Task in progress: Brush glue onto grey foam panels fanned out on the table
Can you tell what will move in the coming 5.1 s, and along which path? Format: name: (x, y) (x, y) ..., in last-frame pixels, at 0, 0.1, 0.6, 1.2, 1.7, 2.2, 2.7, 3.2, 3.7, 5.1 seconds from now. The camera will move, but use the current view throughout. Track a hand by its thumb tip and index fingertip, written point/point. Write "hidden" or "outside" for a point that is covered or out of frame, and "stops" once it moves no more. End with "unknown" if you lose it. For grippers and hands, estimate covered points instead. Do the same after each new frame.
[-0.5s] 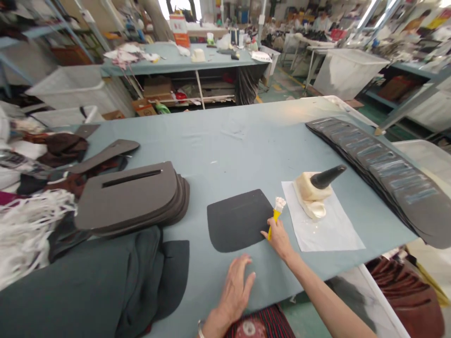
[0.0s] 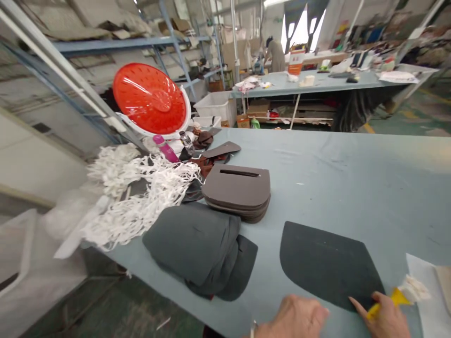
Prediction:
yellow glue brush: (399, 298) (395, 294) (339, 242) (201, 178) (235, 158) (253, 193) (272, 202) (254, 172) (272, 174) (265, 187)
dark green fabric piece: (329, 264) (328, 262) (323, 261) (321, 252) stops
left hand: (325, 327)/(324, 336) (273, 271)/(281, 278) (194, 247)/(195, 242) (225, 203)/(226, 195) (226, 200)/(228, 191) (216, 187)/(220, 183) (206, 181)/(210, 179) (215, 188)/(217, 182) (217, 184)/(217, 183) (254, 175)/(253, 179)
right hand: (353, 299)/(370, 294) (353, 299)/(368, 292) (329, 248)/(330, 236) (200, 176)/(201, 177) (233, 154)/(235, 159) (251, 189)/(250, 195) (268, 197)/(269, 201) (249, 168)/(250, 170) (268, 170)/(270, 171) (258, 194)/(254, 188)

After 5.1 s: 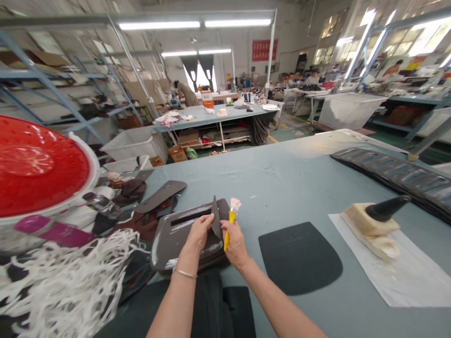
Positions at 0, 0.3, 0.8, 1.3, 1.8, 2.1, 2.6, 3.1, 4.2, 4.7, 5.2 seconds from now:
yellow glue brush: (230, 222) (233, 223) (334, 230) (341, 237) (334, 234) (334, 233) (335, 233) (334, 233) (333, 232) (333, 233) (337, 226)
grey slotted foam panel: (189, 233) (213, 212) (291, 239) (307, 256) (303, 253) (304, 252) (305, 251) (306, 250) (308, 249) (310, 248) (313, 245)
left hand: (215, 216)/(215, 219) (206, 210)/(202, 208) (265, 243)/(261, 235) (279, 264)/(272, 269) (277, 262)/(266, 257) (275, 261)/(268, 256) (275, 263)/(268, 259) (273, 264)/(265, 259) (273, 264)/(267, 259) (273, 265)/(268, 259) (271, 258)/(267, 254)
right hand: (227, 233)/(221, 229) (225, 235)/(226, 231) (327, 228)/(328, 227) (332, 241)/(332, 242) (326, 239)/(327, 239) (324, 239)/(327, 239) (325, 239)/(327, 238) (325, 239)/(327, 238) (325, 238)/(327, 238) (326, 239)/(327, 238) (327, 234)/(327, 231)

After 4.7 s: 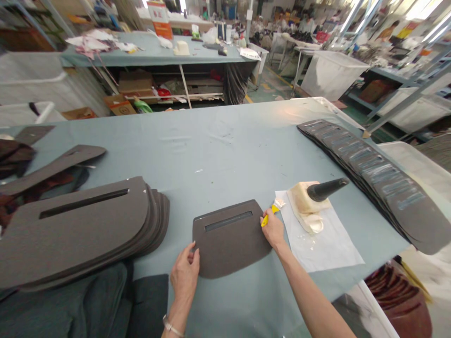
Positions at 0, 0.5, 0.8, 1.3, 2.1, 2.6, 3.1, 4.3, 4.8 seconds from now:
yellow glue brush: (271, 212) (276, 207) (263, 203) (270, 206) (210, 262) (260, 229) (277, 224) (4, 234) outside
grey slotted foam panel: (230, 239) (232, 238) (231, 237) (232, 233) (230, 211) stops
dark green fabric piece: (60, 305) (60, 305) (60, 305) (60, 305) (136, 329) (222, 264) (236, 259) (151, 278) (151, 278)
left hand: (196, 251)/(194, 244) (192, 246)/(192, 240) (206, 238)/(205, 227) (124, 290)/(122, 315) (174, 292)/(176, 273) (190, 271)/(177, 264) (214, 267)/(211, 252) unknown
right hand: (263, 218)/(265, 217) (264, 214)/(265, 211) (256, 213)/(253, 210) (259, 214)/(259, 212) (200, 284)/(203, 285) (251, 241)/(251, 238) (267, 233)/(265, 230) outside/(18, 228) outside

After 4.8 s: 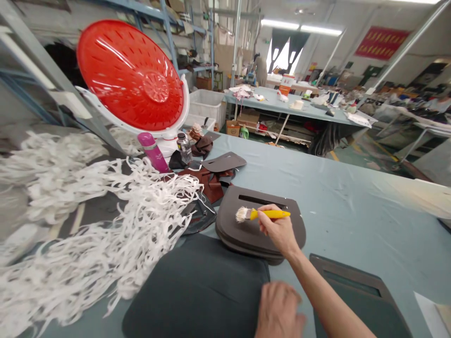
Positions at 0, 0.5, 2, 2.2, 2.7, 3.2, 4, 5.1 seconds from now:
yellow glue brush: (262, 214) (246, 185) (266, 208) (274, 207) (287, 203) (333, 230) hidden outside
grey slotted foam panel: (259, 222) (259, 222) (259, 222) (259, 222) (259, 222) (258, 220) (332, 284) outside
left hand: (289, 295)/(291, 280) (262, 246)/(264, 235) (251, 228)/(251, 217) (250, 227)/(251, 217) (250, 226)/(251, 217) (294, 221)/(288, 217) (366, 280)/(345, 250) (336, 326)/(321, 316)
right hand: (259, 213)/(257, 213) (251, 181)/(248, 183) (269, 206)/(267, 208) (278, 204)/(276, 208) (286, 201)/(283, 203) (322, 230)/(314, 225) unknown

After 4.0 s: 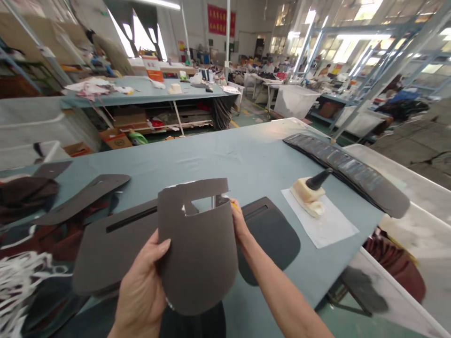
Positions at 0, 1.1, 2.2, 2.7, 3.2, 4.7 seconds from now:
yellow glue brush: hidden (295, 216) (292, 216) (295, 212) (289, 204) (265, 175)
grey slotted foam panel: (256, 207) (256, 207) (256, 207) (256, 207) (249, 211) (231, 182)
grey slotted foam panel: (197, 246) (265, 247) (265, 247) (265, 247) (268, 247) (245, 203)
left hand: (168, 243)/(171, 222) (241, 256)/(233, 259) (239, 258)/(232, 259) (237, 256)/(229, 257) (239, 240)/(228, 241) (222, 199)/(216, 192)

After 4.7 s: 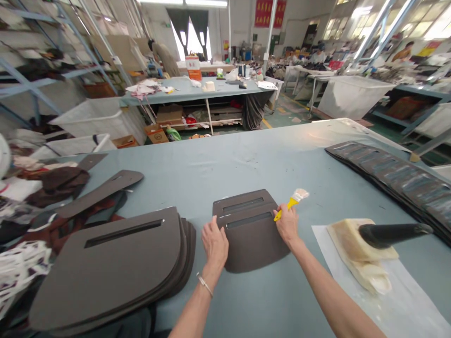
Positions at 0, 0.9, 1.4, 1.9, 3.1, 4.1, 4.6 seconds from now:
yellow glue brush: (290, 204) (298, 317) hidden hidden (338, 311) (380, 293) (430, 315)
dark green fabric piece: (116, 326) (116, 326) outside outside (265, 325) (253, 264) (253, 264)
left hand: (222, 229)/(217, 218) outside outside outside (226, 319)/(217, 305) (217, 294)/(214, 312) unknown
right hand: (273, 213)/(275, 212) outside unknown

